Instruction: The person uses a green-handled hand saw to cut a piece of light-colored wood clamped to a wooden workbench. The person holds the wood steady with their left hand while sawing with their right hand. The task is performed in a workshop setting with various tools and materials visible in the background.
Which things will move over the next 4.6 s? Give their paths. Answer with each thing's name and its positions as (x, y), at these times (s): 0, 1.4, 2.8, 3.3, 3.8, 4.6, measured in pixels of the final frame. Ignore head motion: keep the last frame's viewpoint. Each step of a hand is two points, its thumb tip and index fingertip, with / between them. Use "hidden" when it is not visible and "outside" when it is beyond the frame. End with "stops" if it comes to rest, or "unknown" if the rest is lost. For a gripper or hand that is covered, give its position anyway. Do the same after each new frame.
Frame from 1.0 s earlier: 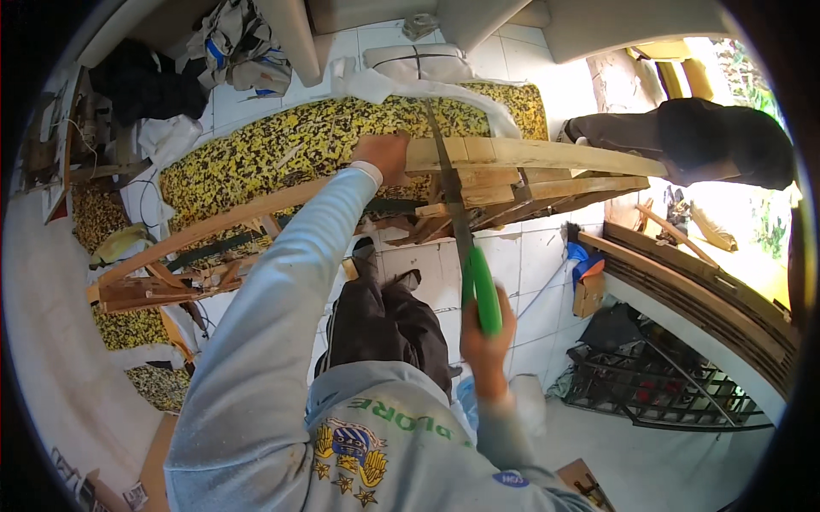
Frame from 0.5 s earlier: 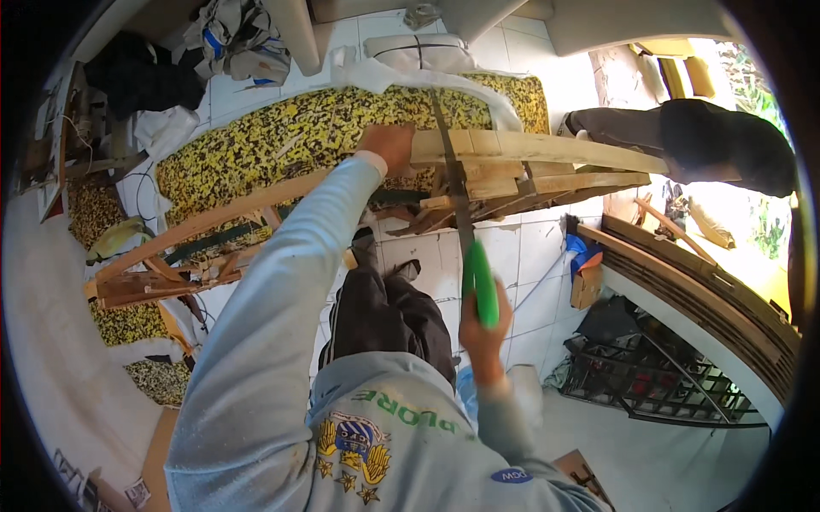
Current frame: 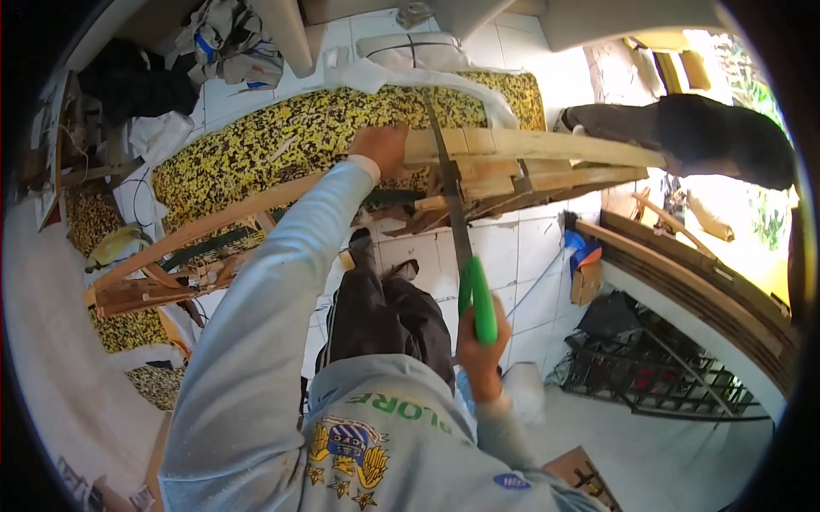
green-handled hand saw: (463, 246) (452, 204) (511, 280) (545, 16) (669, 91) (625, 376)
light-colored wooden plank: (512, 143) (513, 140) (527, 149) (523, 151) (535, 170) (535, 180)
left hand: (403, 170)/(396, 136) (402, 174)/(395, 136) (411, 176)/(399, 137) (427, 170)/(408, 133) (426, 203)/(402, 163) (405, 208)/(397, 178)
right hand: (470, 277)/(473, 251) (457, 252)/(462, 227) (523, 386)/(541, 328) unknown

